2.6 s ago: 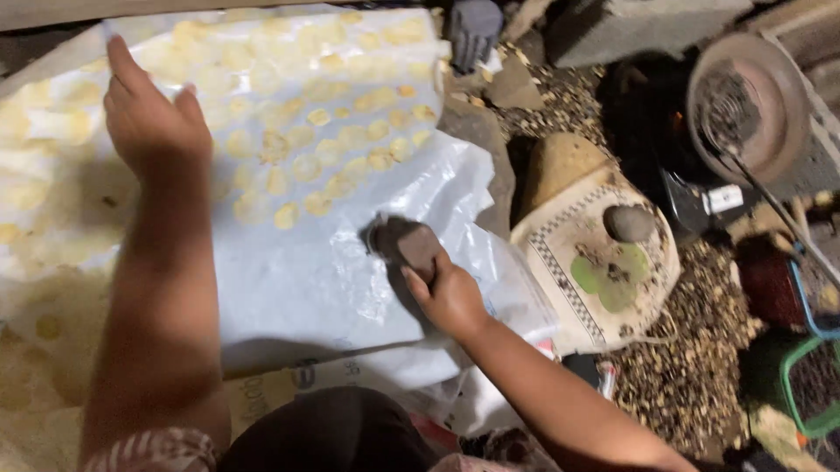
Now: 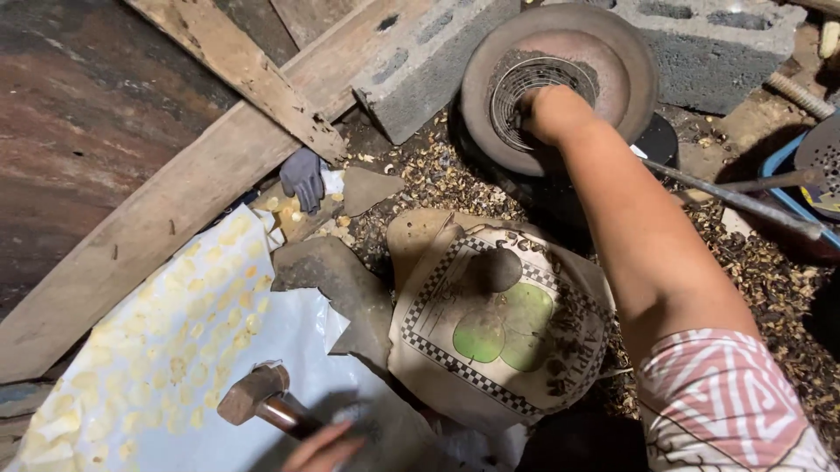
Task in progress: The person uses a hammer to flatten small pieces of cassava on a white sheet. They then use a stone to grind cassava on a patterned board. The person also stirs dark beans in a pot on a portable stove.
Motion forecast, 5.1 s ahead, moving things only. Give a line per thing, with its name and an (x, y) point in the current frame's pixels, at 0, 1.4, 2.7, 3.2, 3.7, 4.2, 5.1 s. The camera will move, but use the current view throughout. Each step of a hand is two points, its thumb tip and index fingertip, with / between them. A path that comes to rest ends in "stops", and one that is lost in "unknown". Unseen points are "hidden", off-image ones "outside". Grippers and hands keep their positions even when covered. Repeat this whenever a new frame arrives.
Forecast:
hammer with metal head and brown handle: (273, 406) (261, 391) stops
round grey stone: (495, 269) (515, 294) (481, 282) (471, 294) (475, 275) (476, 294) (471, 289)
handful of seeds with pale yellow kernels: hidden (401, 354) (373, 351) (381, 369) (374, 386) stops
left hand: (352, 466)/(370, 431) (471, 303)/(463, 293) (459, 305)/(454, 293) (464, 312)/(456, 298) (449, 309)/(451, 293) (450, 308)/(448, 293) (441, 311)/(436, 297)
right hand: (532, 126)/(525, 112) (514, 313)/(513, 279) (482, 299)/(480, 269) (473, 316)/(468, 283) (481, 291)/(479, 264) (473, 303)/(477, 275) (472, 304)/(467, 273)

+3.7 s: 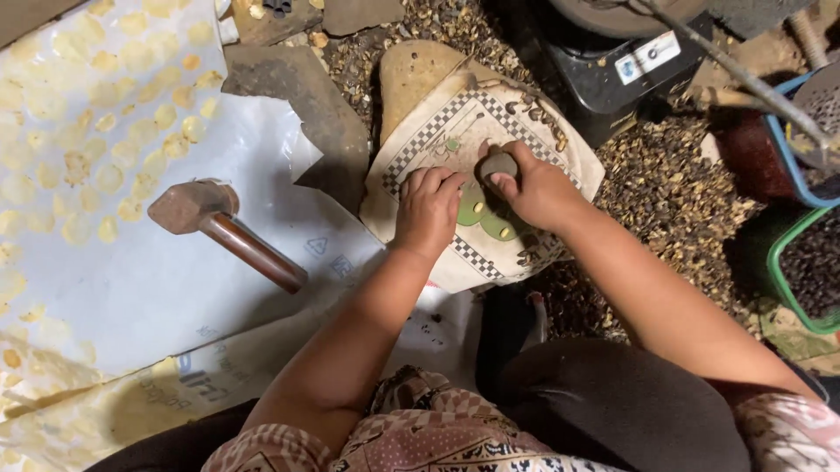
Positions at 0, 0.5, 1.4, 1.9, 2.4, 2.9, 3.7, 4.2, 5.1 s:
round grey stone: (496, 168) (493, 187) (492, 179) (489, 187) (488, 179) (488, 186) (489, 144) (497, 135) (462, 182)
left hand: (459, 196)/(468, 178) (461, 195)/(465, 178) (452, 195)/(453, 177) (462, 202)/(459, 187) (449, 203)/(450, 180) (467, 203)/(463, 187) (438, 204)/(439, 187) (436, 204)/(434, 195) (436, 197)/(432, 188)
right hand: (502, 185)/(506, 156) (494, 194)/(504, 166) (493, 194)/(495, 160) (489, 207)/(492, 170) (487, 192)/(493, 162) (490, 207)/(494, 172) (488, 163)/(495, 134) (493, 144)/(509, 127) (469, 201)/(468, 172)

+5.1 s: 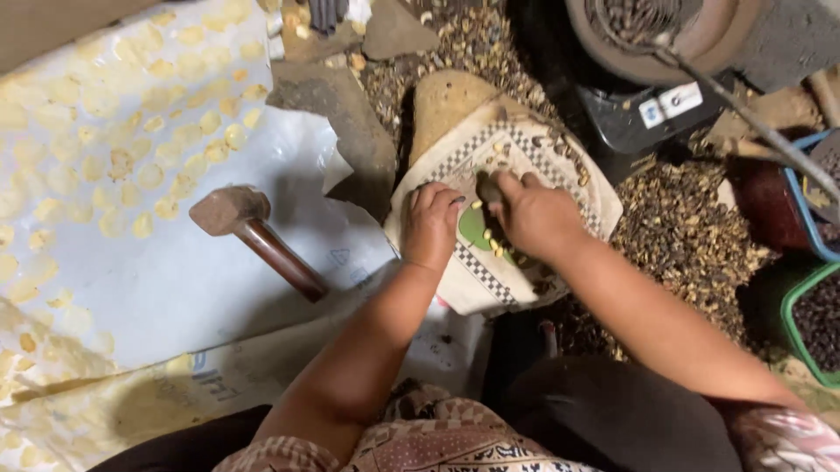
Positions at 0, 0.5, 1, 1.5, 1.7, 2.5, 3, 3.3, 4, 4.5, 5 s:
round grey stone: (492, 190) (476, 186) (477, 200) (477, 188) (492, 178) (478, 177) (500, 184) (557, 194) (567, 195) stops
left hand: (465, 204)/(462, 195) (451, 214)/(454, 200) (451, 201)/(452, 177) (453, 208)/(455, 193) (448, 205)/(458, 193) (457, 212)/(445, 177) (461, 209)/(451, 177) (459, 204)/(452, 174) (461, 203)/(459, 178) (495, 140)/(501, 134) (460, 148)/(468, 163)
right hand: (499, 209)/(499, 180) (480, 202)/(482, 166) (479, 217)/(478, 184) (481, 202)/(481, 168) (492, 192)/(498, 165) (480, 191)/(485, 160) (501, 199)/(499, 168) (548, 222)/(545, 201) (512, 232)/(516, 230) (544, 242)/(542, 231) (509, 250)/(508, 242)

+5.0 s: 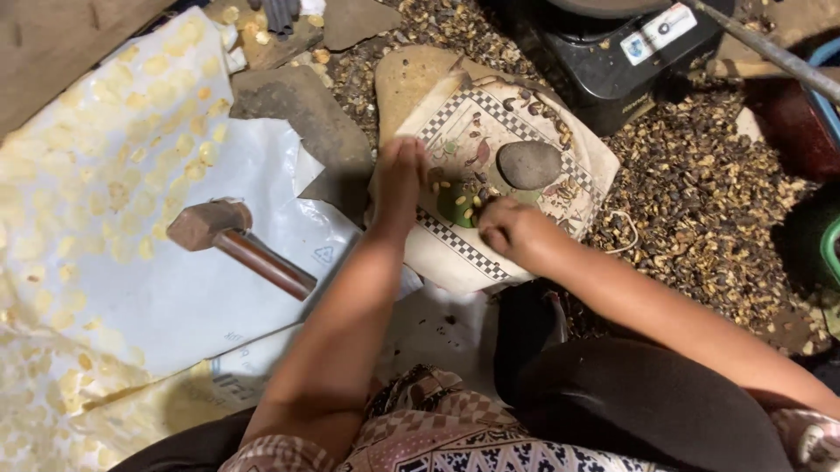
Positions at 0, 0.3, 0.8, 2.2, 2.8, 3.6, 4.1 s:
hammer with metal head and brown handle: (234, 243) (234, 243) (234, 243) (234, 243) (234, 243) (179, 176) (246, 167)
handful of seeds with pale yellow kernels: (467, 206) (467, 206) (463, 233) (456, 233) (17, 238) hidden hidden
left hand: (417, 143)/(429, 156) (431, 181)/(429, 180) (438, 202)/(440, 198) (457, 203)/(466, 206) (77, 168)/(117, 150) (265, 209)/(268, 207) (243, 242)/(230, 236)
right hand: (486, 237)/(485, 229) (489, 245)/(488, 233) (475, 222)/(475, 215) (477, 220)/(461, 203) (381, 243)/(374, 222) (202, 187)/(231, 197) (255, 190)/(294, 172)

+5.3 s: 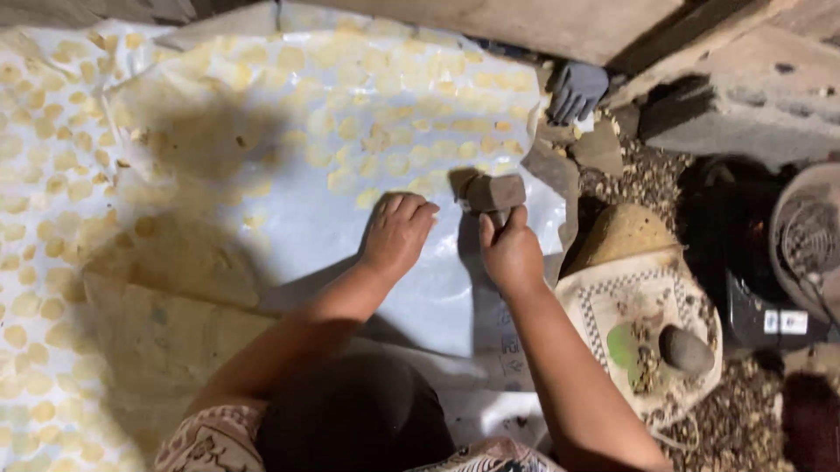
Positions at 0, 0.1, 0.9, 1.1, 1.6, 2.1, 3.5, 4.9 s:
hammer with metal head and brown handle: (496, 203) (498, 198) (476, 194) (495, 171) (532, 151) (457, 199) (437, 172) (406, 215)
left hand: (437, 214)/(435, 206) (438, 210)/(438, 204) (420, 227)/(415, 210) (413, 220)/(411, 207) (427, 204)/(421, 198) (399, 214)/(402, 197) (397, 208)/(385, 205) (352, 207)/(338, 191)
right hand: (484, 220)/(512, 219) (486, 217)/(510, 218) (465, 218)/(496, 211) (480, 192)/(508, 196) (518, 175)/(518, 206) (450, 225)/(481, 213) (445, 191)/(459, 202) (409, 232)/(434, 215)

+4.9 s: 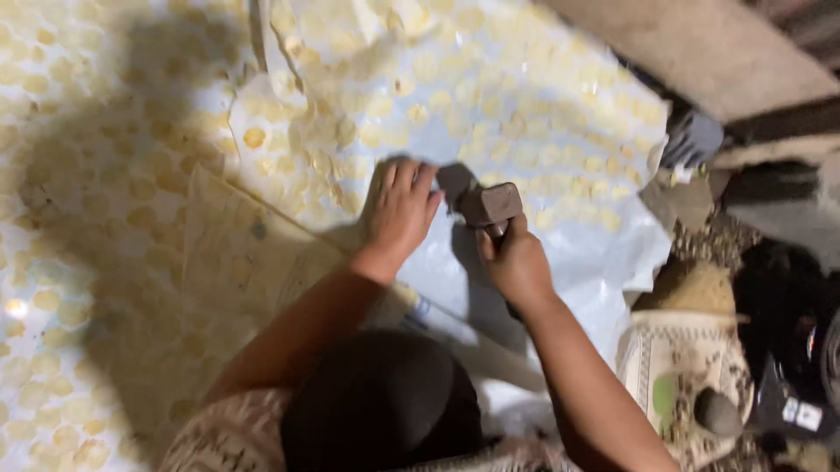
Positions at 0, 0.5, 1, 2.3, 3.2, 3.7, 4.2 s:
hammer with metal head and brown handle: (493, 215) (500, 199) (480, 194) (456, 157) (453, 186) (460, 185) (460, 216)
left hand: (439, 187)/(435, 167) (426, 193)/(435, 174) (425, 194)/(422, 163) (407, 199)/(410, 177) (384, 208)/(385, 195) (401, 213)/(405, 199) (422, 199)/(418, 178)
right hand: (483, 232)/(511, 223) (484, 218)/(507, 216) (469, 215)/(497, 209) (449, 185)/(474, 180) (444, 213)/(474, 205) (450, 210)/(473, 206) (466, 237)/(485, 238)

